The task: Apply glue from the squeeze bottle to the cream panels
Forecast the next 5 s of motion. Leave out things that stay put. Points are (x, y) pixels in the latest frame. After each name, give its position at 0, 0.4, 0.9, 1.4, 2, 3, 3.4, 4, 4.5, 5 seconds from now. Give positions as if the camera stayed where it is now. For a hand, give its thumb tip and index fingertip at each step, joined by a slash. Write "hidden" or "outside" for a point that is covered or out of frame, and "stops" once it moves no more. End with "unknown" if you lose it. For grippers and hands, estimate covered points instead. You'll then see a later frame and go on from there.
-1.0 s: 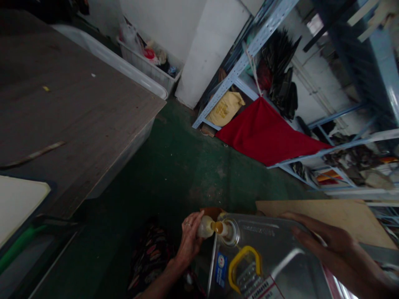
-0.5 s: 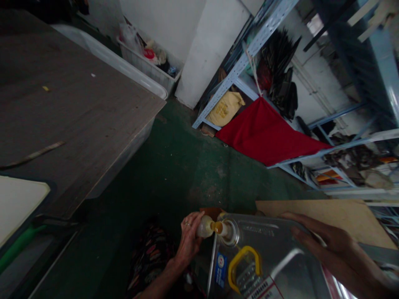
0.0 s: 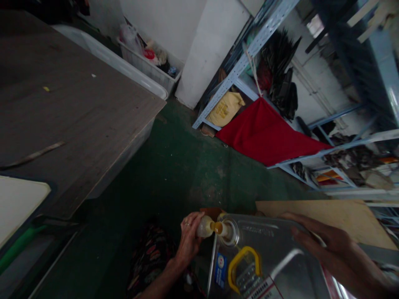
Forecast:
large metal glue can: (271, 262) (271, 262) (271, 262) (271, 262) (271, 262) (271, 262) (272, 262) (275, 265) (299, 282) outside
plastic squeeze bottle: (204, 228) (204, 228) (204, 227) (204, 227) (203, 228) (203, 228) (204, 228) (206, 230) (212, 234) (216, 241)
left hand: (198, 235)/(204, 215) (199, 234)/(204, 214) (199, 234)/(204, 215) (199, 235)/(204, 215) (198, 235)/(203, 215) (198, 235)/(203, 215) (197, 236)/(204, 215) (201, 237)/(206, 216) (210, 241)/(212, 219) (210, 248)/(216, 224)
right hand: (290, 226)/(280, 216) (291, 227)/(280, 215) (290, 226)/(279, 216) (289, 227)/(279, 216) (290, 229)/(280, 215) (291, 228)/(279, 217) (290, 227)/(279, 216) (296, 229)/(284, 217) (324, 240)/(305, 226) (356, 253)/(327, 237)

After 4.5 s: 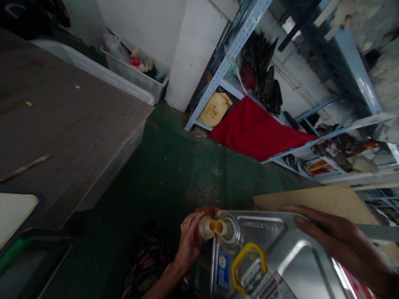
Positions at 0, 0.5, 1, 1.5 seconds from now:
large metal glue can: (276, 257) (296, 274) (304, 271) (329, 285)
plastic squeeze bottle: (204, 229) (208, 235) (211, 233) (216, 231)
left hand: (203, 236)/(203, 214) (203, 242)/(207, 218) (208, 239)/(211, 217) (209, 234)/(217, 215)
right hand: (293, 218)/(281, 209) (316, 224)/(297, 216) (323, 226)/(303, 214) (345, 225)/(321, 215)

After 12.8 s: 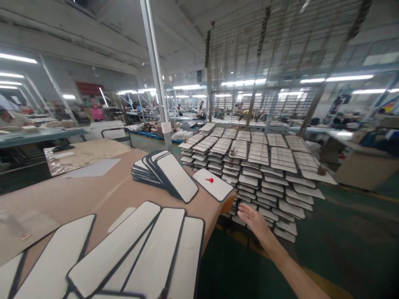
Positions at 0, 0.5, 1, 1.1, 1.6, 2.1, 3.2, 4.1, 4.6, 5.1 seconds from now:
plastic squeeze bottle: hidden hidden hidden (219, 185) (216, 186) (217, 173) hidden (212, 172) (213, 173) (216, 174)
red nozzle cap: (210, 180) (210, 180) (210, 180) (210, 177) (211, 154) (214, 159) (211, 153) (209, 159) (212, 158) (215, 160)
right hand: (236, 209)/(237, 205) (208, 176)/(208, 175) (208, 180)/(209, 181) (209, 179)/(210, 181) (212, 155)/(209, 159) (215, 162)/(211, 164) (212, 158)/(210, 158) (211, 164)/(211, 164) (218, 160)/(212, 160) (216, 163)/(213, 161)

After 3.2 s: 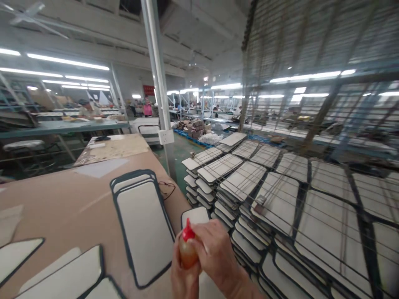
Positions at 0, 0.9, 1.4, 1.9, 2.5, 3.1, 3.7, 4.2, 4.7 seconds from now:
plastic squeeze bottle: hidden (193, 261) (190, 271) (195, 279) (192, 270) (187, 268) outside (178, 247) (156, 266)
red nozzle cap: (188, 232) (186, 239) (184, 251) (189, 259) (184, 248) (182, 251) (200, 288) (179, 235) (157, 246)
right hand: (192, 240)/(189, 235) (189, 248)/(191, 248) (200, 258)/(189, 247) (191, 269)/(194, 244) (189, 250)/(183, 219) (192, 255)/(194, 215) outside/(185, 289) (178, 242)/(176, 230) (205, 224)/(203, 181)

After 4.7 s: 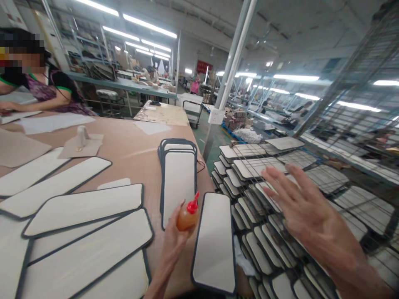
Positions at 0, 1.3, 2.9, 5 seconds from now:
plastic squeeze bottle: (186, 219) (207, 220) outside hidden
red nozzle cap: (193, 205) (214, 207) outside hidden
left hand: (197, 223)/(189, 201) (207, 228)/(201, 204) unknown
right hand: (268, 213)/(272, 170) (209, 212)/(206, 203) outside/(234, 271) outside

